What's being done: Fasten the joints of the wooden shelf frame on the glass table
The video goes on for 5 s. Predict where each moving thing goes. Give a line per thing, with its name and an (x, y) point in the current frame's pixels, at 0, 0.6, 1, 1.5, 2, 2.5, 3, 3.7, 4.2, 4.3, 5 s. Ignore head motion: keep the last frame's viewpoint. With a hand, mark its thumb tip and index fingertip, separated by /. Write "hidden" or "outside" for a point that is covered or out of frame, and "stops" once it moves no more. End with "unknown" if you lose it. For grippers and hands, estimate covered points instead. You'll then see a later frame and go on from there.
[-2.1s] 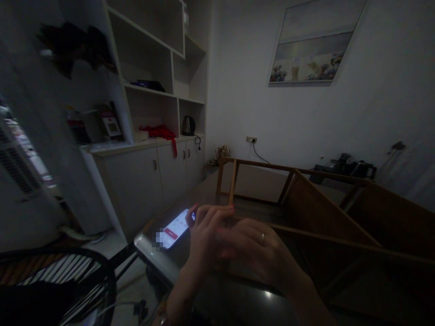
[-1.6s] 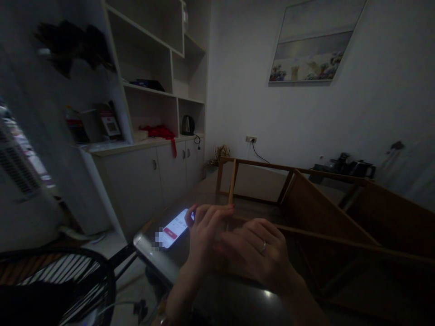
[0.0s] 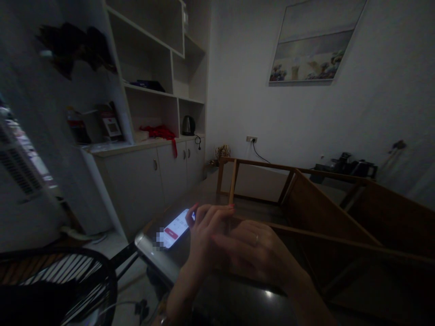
wooden shelf frame: (319, 223) (320, 222) (320, 223) (320, 222) (320, 223) (319, 225) (319, 224) (327, 231) (327, 230) (328, 230) (327, 235)
left hand: (226, 220)/(233, 215) (238, 232)/(233, 215) (233, 226)/(233, 215) (231, 227)/(233, 216) (237, 234)/(233, 215) (232, 234)/(234, 214) (225, 221)/(233, 212) (229, 252)/(223, 240) (229, 260)/(219, 238) (229, 257)/(218, 235) (224, 250)/(216, 229)
right hand: (228, 253)/(216, 241) (232, 247)/(225, 248) (229, 247)/(221, 243) (225, 247)/(223, 245) (228, 246)/(226, 254) (226, 246)/(224, 250) (218, 266)/(216, 265) (379, 306)/(368, 295) (325, 270)/(330, 283) (329, 271)/(331, 286) (327, 282)/(331, 296)

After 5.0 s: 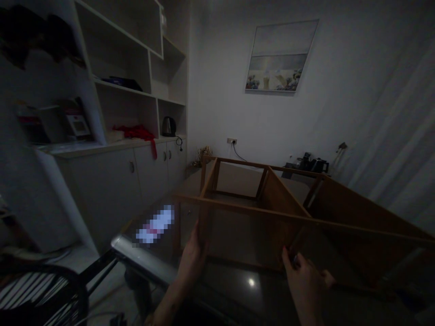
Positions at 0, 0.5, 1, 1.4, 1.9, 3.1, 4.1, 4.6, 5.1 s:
left hand: (204, 239)/(197, 221) (203, 240)/(190, 227) (239, 240)/(234, 226) (242, 242)/(233, 225) (240, 238)/(240, 239) (200, 272)/(205, 271) (183, 234)/(175, 223) (180, 234)/(176, 230) (173, 248)/(172, 243)
right hand: (285, 250)/(289, 262) (277, 259)/(283, 266) (274, 265)/(280, 263) (273, 265)/(279, 263) (273, 267)/(280, 264) (207, 276)/(206, 268) (229, 262)/(230, 260) (238, 260)/(237, 265) (240, 276)/(240, 280)

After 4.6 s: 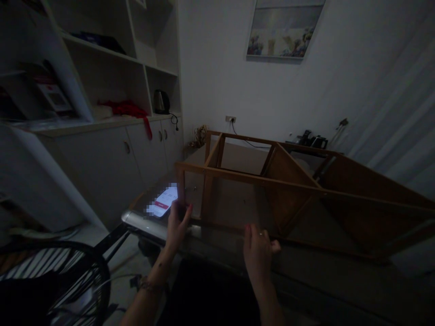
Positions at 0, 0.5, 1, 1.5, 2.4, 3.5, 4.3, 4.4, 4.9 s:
left hand: (190, 207)/(186, 204) (186, 219)/(184, 215) (184, 224)/(183, 220) (184, 223)/(184, 220) (185, 224)/(185, 223) (186, 223)/(187, 222) (190, 220)/(169, 201) (202, 216)/(184, 192) (215, 199)/(210, 173)
right hand: (249, 226)/(246, 231) (251, 239)/(249, 243) (250, 243)/(249, 243) (231, 249)/(232, 246) (205, 240)/(204, 247) (204, 240)/(202, 246) (204, 240)/(202, 245) stops

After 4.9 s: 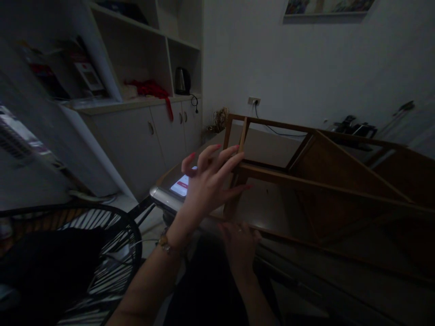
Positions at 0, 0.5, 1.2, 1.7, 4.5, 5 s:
wooden shelf frame: (334, 187) (333, 188) (334, 187) (333, 188) (294, 177) (295, 177)
left hand: (245, 185)/(242, 156) (248, 178)/(246, 159) (248, 177)/(246, 160) (245, 181)/(245, 157) (211, 224)/(207, 224) (211, 225)/(208, 224)

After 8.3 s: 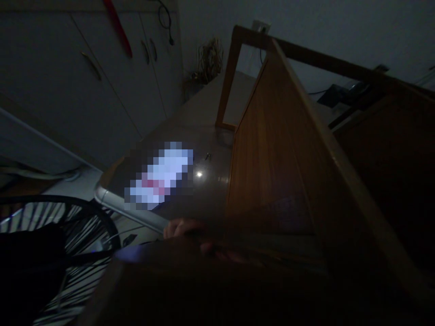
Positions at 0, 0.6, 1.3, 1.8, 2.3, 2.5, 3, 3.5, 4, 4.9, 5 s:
wooden shelf frame: (358, 186) outside outside outside outside outside outside outside outside outside outside
left hand: (203, 240)/(197, 228) (200, 235)/(192, 217) (293, 237)/(295, 184) (314, 218)/(316, 187) unknown
right hand: (230, 259)/(227, 256) (228, 261)/(224, 251) (226, 245)/(237, 227) (227, 234)/(239, 228) (236, 234)/(244, 221) (236, 235)/(244, 220) (240, 237)/(243, 223) (267, 315)/(274, 260) (267, 312)/(243, 286) (245, 284)/(233, 273) (242, 284)/(231, 273)

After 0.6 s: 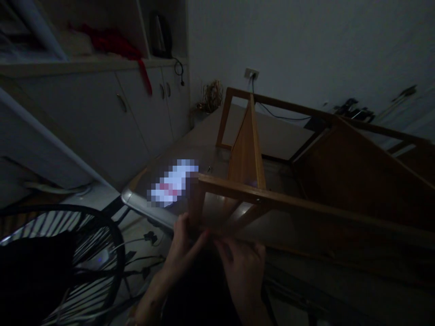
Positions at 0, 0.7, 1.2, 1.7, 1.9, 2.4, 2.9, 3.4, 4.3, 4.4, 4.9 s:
wooden shelf frame: (343, 191) (415, 215) (414, 217) (387, 205) (383, 201) (383, 201) (383, 201) (383, 201) (380, 200) (376, 198) (372, 195)
left hand: (202, 231)/(196, 216) (252, 200)/(244, 169) (263, 192)/(256, 172) (256, 212)/(236, 179) (222, 227)/(204, 222) (225, 237)/(218, 232) (235, 275)/(241, 269) (237, 282)/(251, 271) (198, 203)/(210, 192) (198, 204)/(218, 201) (201, 205)/(219, 210)
right hand: (223, 242)/(221, 244) (222, 235)/(232, 224) (224, 231)/(234, 227) (231, 230)/(238, 222) (231, 231)/(238, 221) (235, 235)/(238, 223) (251, 280)/(258, 245) (254, 286)/(236, 269) (237, 267)/(228, 258) (235, 267)/(226, 259) (237, 262)/(226, 256)

